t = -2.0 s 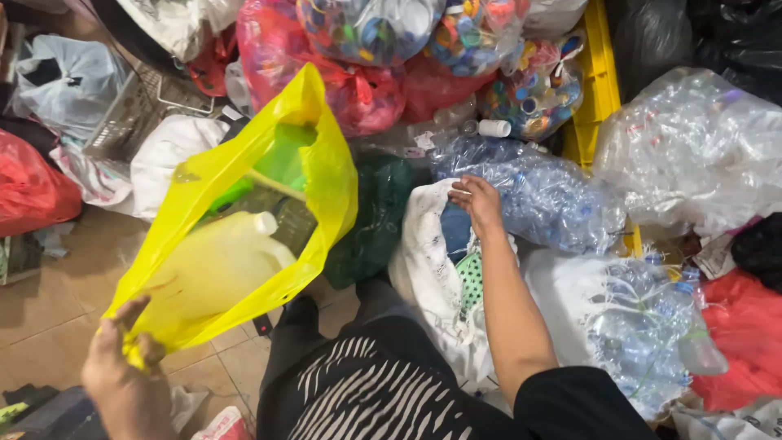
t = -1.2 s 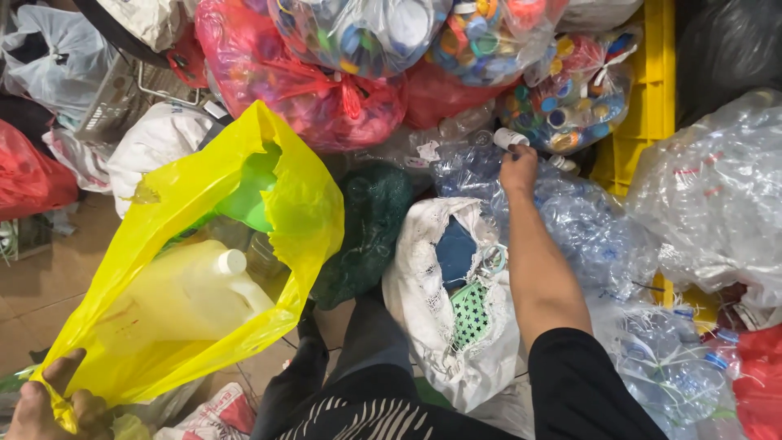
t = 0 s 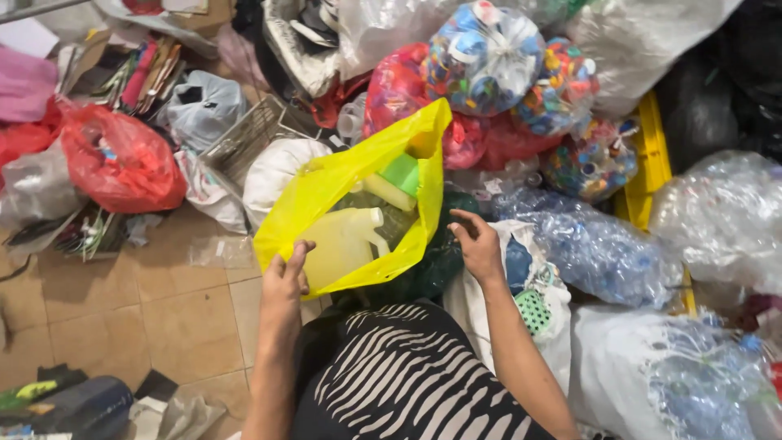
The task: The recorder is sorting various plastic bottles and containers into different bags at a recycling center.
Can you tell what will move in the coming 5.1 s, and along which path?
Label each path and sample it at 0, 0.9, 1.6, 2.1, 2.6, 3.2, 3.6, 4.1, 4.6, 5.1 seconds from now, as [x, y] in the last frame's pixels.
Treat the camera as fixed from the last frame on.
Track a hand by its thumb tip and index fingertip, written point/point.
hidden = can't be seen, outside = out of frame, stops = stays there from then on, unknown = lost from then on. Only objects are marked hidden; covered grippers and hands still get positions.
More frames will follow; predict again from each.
yellow plastic bag: [357, 205] [387, 191] [383, 207] [392, 196] [375, 194] [367, 208] [378, 205] [389, 203] [379, 217] [371, 220]
clear ribbed plastic bottle: hidden hidden [502, 179] [509, 190] [418, 185] [403, 196] [405, 204] stops
left hand: [303, 249]/[313, 247] [298, 237]/[307, 236] [313, 248]/[313, 250] [315, 241]/[318, 237] [312, 245]/[319, 236] [328, 260]/[335, 252] [315, 251]/[324, 245] [306, 251]/[311, 248] [311, 261]/[312, 262] [302, 282]/[306, 280]
right hand: [453, 225]/[452, 213] [525, 199]/[529, 190] [510, 174]/[514, 164] [515, 199]/[520, 195] [430, 228]/[433, 207] [425, 233]/[431, 214] [505, 241]/[527, 221] [538, 219]/[557, 206] [536, 189]/[547, 170] [543, 174]/[553, 169]

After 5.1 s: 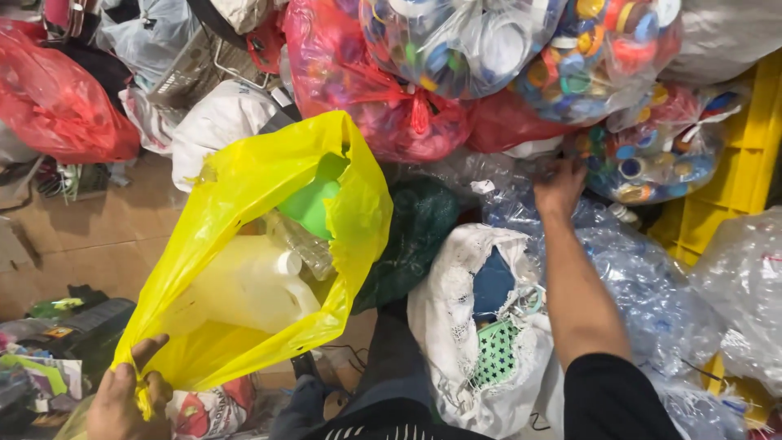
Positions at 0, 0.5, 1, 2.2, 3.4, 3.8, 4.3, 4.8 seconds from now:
yellow plastic bag: [263, 251] [230, 267] [165, 308] [152, 305] [253, 248] [219, 269] [148, 311] [143, 314]
clear bottle with red cap: hidden [450, 253] [271, 312] hidden hidden hidden hidden hidden
clear plastic bottle: hidden hidden hidden hidden [453, 176] [454, 213] [241, 274] hidden
left hand: [119, 368]/[147, 350] [120, 371]/[137, 343] [114, 383]/[147, 348] [87, 381]/[129, 346] [134, 351]/[149, 328] [115, 360]/[143, 336] [108, 383]/[145, 338] [107, 388]/[147, 351]
right hand: [538, 170]/[554, 163] [487, 269]/[486, 261] [261, 333]/[273, 294] [408, 320]/[425, 298] [418, 214]/[426, 184] [437, 257]/[458, 232] [269, 298]/[273, 260] [276, 335]/[278, 304]

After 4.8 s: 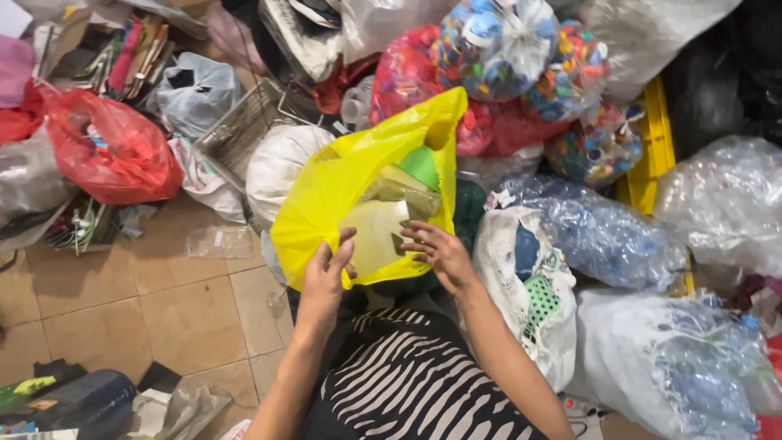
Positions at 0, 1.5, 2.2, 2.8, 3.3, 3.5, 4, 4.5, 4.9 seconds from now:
yellow plastic bag: [370, 196] [400, 191] [400, 184] [390, 184] [395, 187] [402, 189] [392, 201] [384, 208] [389, 202]
wide clear plastic bottle: hidden [472, 182] [482, 180] [350, 221] [350, 221] [350, 221] [350, 221] hidden hidden
left hand: [349, 245]/[354, 235] [355, 235]/[353, 234] [346, 234]/[348, 232] [343, 240]/[341, 234] [333, 234]/[337, 234] [334, 232]/[339, 234] [329, 246]/[330, 249] [325, 272]/[326, 268] [330, 266]/[329, 261]
right hand: [424, 235]/[412, 224] [491, 176]/[493, 170] [514, 188]/[505, 181] [362, 243]/[354, 239] [476, 198]/[466, 194] [496, 191]/[488, 189] [487, 183]/[483, 183] [470, 185]/[473, 171] [482, 180]/[486, 167]

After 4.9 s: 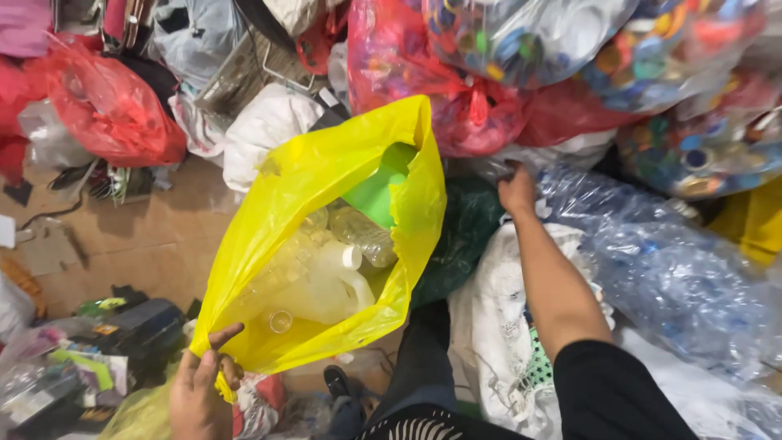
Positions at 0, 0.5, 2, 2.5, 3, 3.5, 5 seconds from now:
yellow plastic bag: [324, 242] [268, 261] [306, 233] [304, 278] [312, 264] [295, 237] [304, 242]
clear plastic bottle: [491, 169] [483, 202] hidden hidden hidden hidden hidden
translucent plastic bottle: hidden hidden hidden hidden [454, 189] [483, 186] [344, 279]
left hand: [208, 354]/[221, 335] [167, 342]/[201, 328] [197, 341]/[209, 331] [181, 409]/[204, 384] [183, 381]/[205, 354] [193, 348]/[210, 324] [157, 336]/[195, 309]
right hand: [500, 176]/[509, 159] [486, 236]/[504, 215] [473, 175]/[478, 164] [447, 165]/[451, 149] [461, 188]/[462, 187] [504, 199]/[507, 185] [362, 270]/[368, 248]

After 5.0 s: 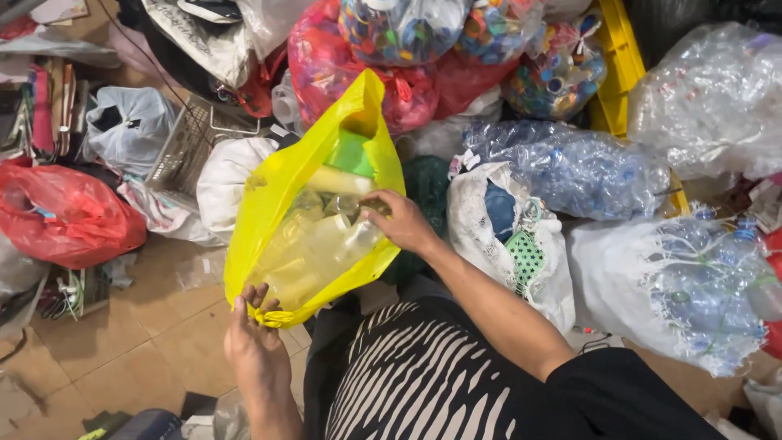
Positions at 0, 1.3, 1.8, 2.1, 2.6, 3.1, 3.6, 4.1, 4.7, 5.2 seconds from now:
yellow plastic bag: [318, 208] [317, 208] [396, 171] [417, 145] [418, 165] [411, 161] [417, 164] [418, 161] [439, 171] [441, 177]
translucent plastic bottle: [352, 235] [391, 247] [545, 194] [539, 178] [488, 191] [488, 191] [488, 191] [488, 191] [488, 191] hidden
short white bottle: hidden hidden hidden hidden hidden hidden hidden hidden [570, 218] [519, 211]
white yogurt drink bottle: hidden hidden hidden hidden hidden hidden hidden hidden [562, 239] [536, 264]
light blue plastic ring with strap: hidden hidden hidden hidden hidden hidden hidden hidden [581, 214] [567, 230]
left hand: [235, 304]/[251, 288] [231, 333]/[246, 290] [322, 274]/[348, 228] [334, 213]/[352, 199] [342, 188]/[343, 183] [316, 201]/[322, 199] [332, 190]/[335, 192] [329, 194]/[333, 191] [362, 194]/[365, 185] [428, 234]/[400, 244]
right hand: [364, 216]/[362, 203] [429, 190]/[437, 190] [621, 165]/[627, 164] [639, 175]/[638, 165] [567, 230]/[572, 225] [525, 209]/[536, 203] [533, 217]/[533, 215] [511, 235]/[508, 235] [573, 223]/[579, 221] [555, 240]/[544, 222]

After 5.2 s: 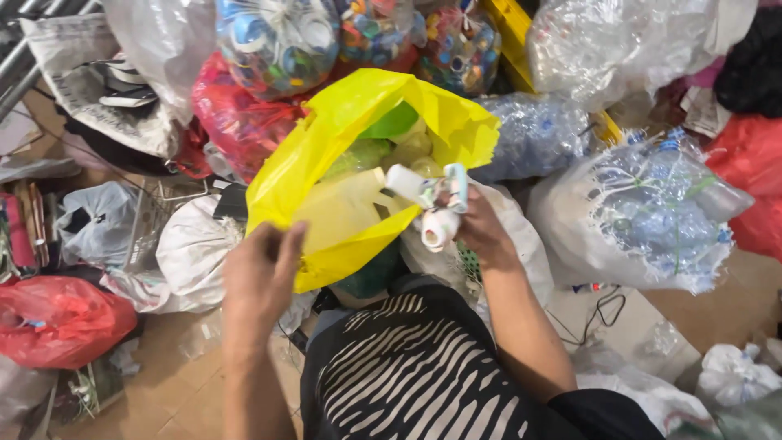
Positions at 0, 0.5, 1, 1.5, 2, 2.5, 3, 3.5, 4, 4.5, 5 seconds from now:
short white bottle: [407, 183] [274, 218] [305, 187] [268, 198] [194, 214] [321, 196] [305, 196] [275, 193] [267, 208] [290, 202] [343, 200]
white yogurt drink bottle: [439, 227] [380, 181] [358, 190] [321, 231] [266, 200] [347, 247] [330, 243] [302, 241] [305, 251] [348, 244] [348, 244]
light blue plastic ring with strap: [456, 187] [404, 146] [382, 168] [403, 174] [470, 143] [389, 163] [380, 185] [347, 177] [323, 189] [339, 206] [339, 206]
left hand: [302, 229]/[289, 246] [276, 199]/[280, 191] [338, 178]/[322, 167] [293, 176]/[293, 176] [199, 183]/[206, 181] [357, 197]/[367, 183] [332, 193]/[350, 187] [288, 184]/[309, 178] [278, 191]/[298, 187] [319, 198]/[309, 198] [330, 213]/[310, 196]
right hand: [446, 200]/[436, 186] [397, 158]/[390, 153] [383, 172]/[373, 168] [409, 163]/[407, 150] [476, 147]/[482, 134] [409, 170]/[406, 153] [402, 174]/[397, 170] [394, 194]/[384, 168] [444, 169]/[439, 160] [561, 217]/[562, 210] [514, 193]/[509, 188]

